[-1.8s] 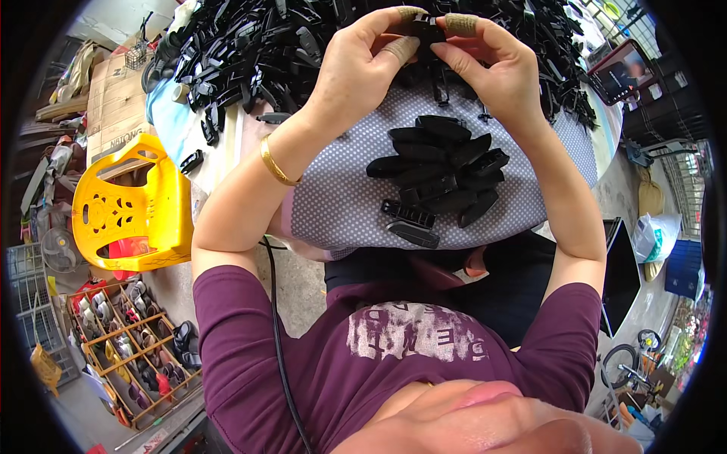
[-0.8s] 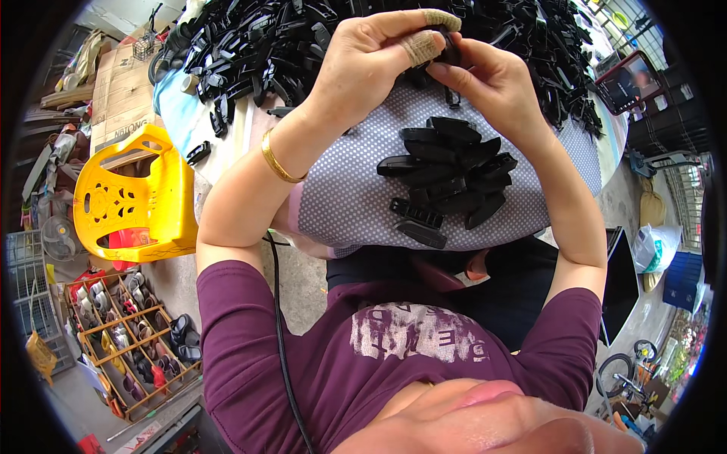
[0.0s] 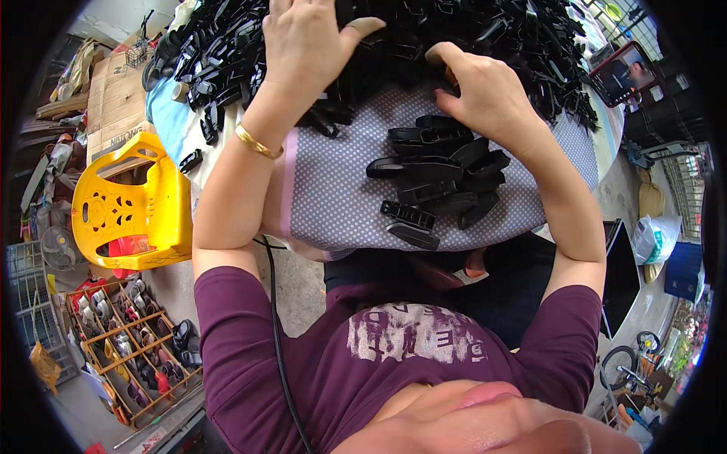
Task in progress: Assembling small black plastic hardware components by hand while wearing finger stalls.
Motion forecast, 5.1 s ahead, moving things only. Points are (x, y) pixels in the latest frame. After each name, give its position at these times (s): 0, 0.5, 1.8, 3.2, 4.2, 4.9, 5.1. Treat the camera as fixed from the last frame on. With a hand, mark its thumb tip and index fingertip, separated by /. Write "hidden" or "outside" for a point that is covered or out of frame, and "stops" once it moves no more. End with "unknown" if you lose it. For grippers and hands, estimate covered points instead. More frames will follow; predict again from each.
black plastic clip: hidden (468, 25) (431, 42) (457, 149) stops
black oval clip half: hidden (409, 52) (426, 42) hidden hidden hidden hidden
black plastic clip: hidden hidden hidden (371, 9) (417, 46) (420, 33) (427, 40)
left hand: (364, 19)/outside (411, 63)/(420, 38) (419, 40)/(430, 19) (372, 17)/outside (425, 67)/(419, 37) (417, 49)/(419, 25) (418, 40)/(421, 20)
right hand: (439, 85)/(431, 53) (474, 47)/(494, 17) (422, 64)/(427, 35) (416, 48)/(408, 30) (437, 42)/(434, 11) (439, 54)/(431, 25) (426, 59)/(427, 35)

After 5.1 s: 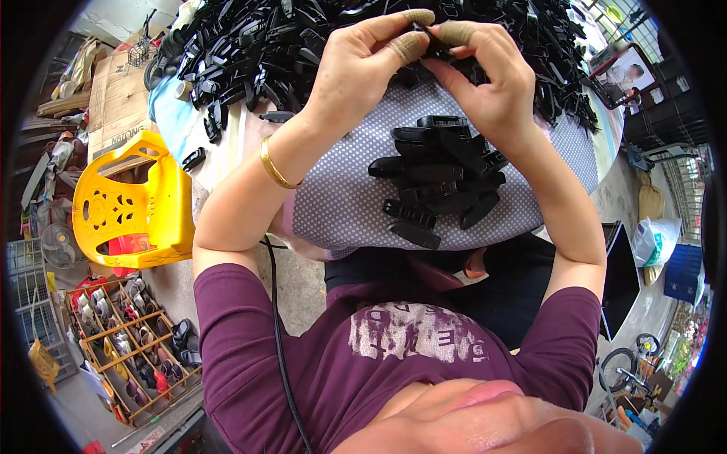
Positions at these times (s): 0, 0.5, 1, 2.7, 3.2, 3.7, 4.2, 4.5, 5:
black plastic clip: (432, 41) (435, 48) hidden (450, 142) (450, 142) (450, 142) (450, 142) (450, 142) hidden
black plastic clip: hidden hidden hidden (428, 39) (436, 52) (439, 63) (458, 65) (438, 102) (462, 128)
left hand: (422, 41)/(426, 21) (418, 52)/(431, 37) (462, 184)/(486, 151) (405, 33)/(415, 17) (424, 46)/(433, 26) (418, 47)/(419, 28) (428, 69)/(431, 23) (384, 117)/(392, 64) (383, 89)/(398, 53)
right hand: (430, 60)/(431, 36) (427, 78)/(419, 48) (416, 76)/(414, 61) (423, 59)/(424, 32) (424, 75)/(419, 55) (421, 73)/(430, 45) (426, 81)/(425, 48) (445, 108)/(433, 89) (426, 89)/(411, 52)

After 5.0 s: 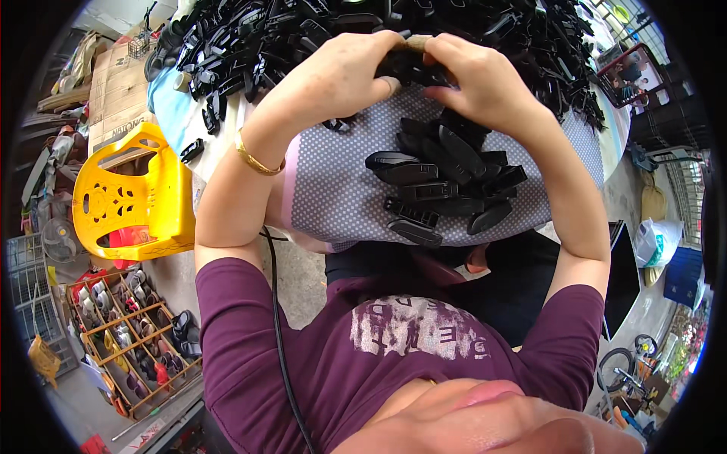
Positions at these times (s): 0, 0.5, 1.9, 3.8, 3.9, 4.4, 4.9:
black plastic clip: (409, 66) (427, 32) (428, 20) (457, 149) stops
black plastic clip: hidden hidden hidden (472, 36) (474, 27) (437, 33) (433, 25)
left hand: (386, 80)/(402, 43) (414, 52)/(408, 8) (420, 31)/(430, 18) outside (344, 1)/outside (426, 46)/(424, 19) (413, 23)/(427, 22)
right hand: (430, 80)/(414, 42) (434, 54)/(435, 20) (446, 45)/(440, 14) (462, 40)/(449, 7) (472, 39)/(462, 11) (455, 30)/(443, 14) (445, 41)/(444, 23)

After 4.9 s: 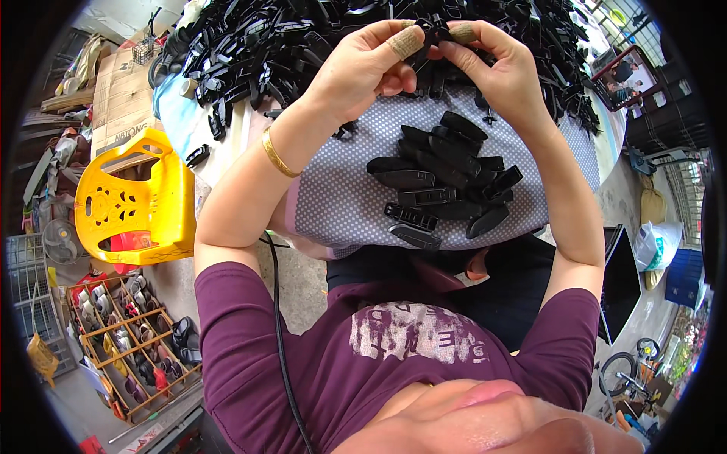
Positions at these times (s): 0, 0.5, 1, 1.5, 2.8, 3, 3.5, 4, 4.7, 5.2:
black plastic clip: (432, 36) (445, 43) (433, 49) (437, 43) (463, 128) stops
black plastic clip: hidden hidden hidden hidden hidden (423, 61) (434, 35) (430, 38) (427, 56) (404, 103)
left hand: (412, 35)/(426, 33) (405, 27)/(419, 26) (400, 33)/(418, 27) (415, 31)/(429, 19) (315, 61)/(325, 40) (346, 45)/(349, 33) (407, 43)/(422, 21) (418, 45)/(422, 24) (434, 100)/(451, 61) outside
right hand: (444, 51)/(442, 34) (452, 45)/(438, 26) (453, 42)/(429, 26) (429, 60)/(439, 30) (443, 78)/(432, 59) (443, 68)/(431, 51) (460, 42)/(444, 25) (450, 46)/(440, 30) (427, 88)/(419, 66) (411, 103)/(415, 93)

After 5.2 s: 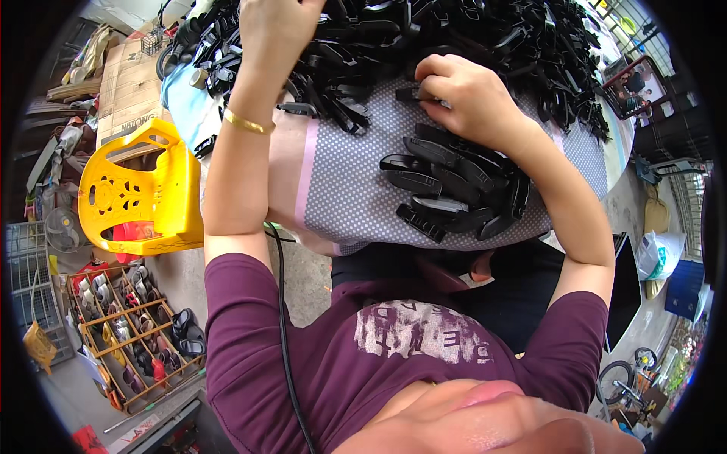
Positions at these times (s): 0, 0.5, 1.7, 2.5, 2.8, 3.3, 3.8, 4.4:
black plastic clip: (421, 101) (398, 144) stops
black plastic clip: (413, 94) (473, 44) (451, 40) (443, 90) (440, 107) stops
black oval clip half: hidden (424, 23) (447, 38) hidden hidden hidden hidden hidden
black plastic clip: hidden hidden hidden hidden hidden (451, 59) (456, 49) (449, 44)
left hand: outside (401, 17)/(414, 4) (428, 37)/(437, 14) (460, 169)/(503, 141) (426, 77)/(412, 61) (433, 73)/(427, 48) (439, 52)/(443, 23) (430, 37)/(442, 18)
right hand: (426, 101)/(431, 92) (476, 40)/(472, 20) (445, 59)/(440, 46) (470, 80)/(472, 66) (472, 81)/(470, 60) (481, 44)/(472, 35) (471, 40)/(457, 40) (441, 70)/(440, 60)

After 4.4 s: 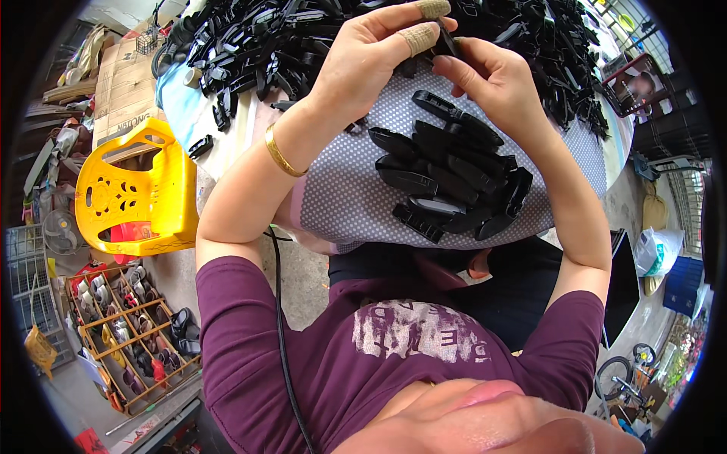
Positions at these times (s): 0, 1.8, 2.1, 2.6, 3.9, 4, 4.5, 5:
black plastic clip: (444, 40) (442, 119) stops
black plastic clip: hidden (445, 33) (443, 34) (450, 47) (390, 195) stops
black plastic clip: hidden hidden hidden hidden (459, 18) (460, 21) (459, 26) (464, 37)
left hand: (424, 33)/(437, 13) (433, 44)/(435, 22) (435, 41)/(438, 17) (438, 40)/(450, 24) (448, 32)/(454, 7) (448, 33)/(455, 10) (448, 37)/(456, 14) (447, 29)/(461, 18)
right hand: (436, 66)/(435, 56) (459, 48)/(456, 15) (454, 54)/(453, 21) (441, 75)/(436, 46) (479, 45)/(473, 22) (475, 45)/(472, 21) (466, 46)/(472, 21) (454, 63)/(452, 43)

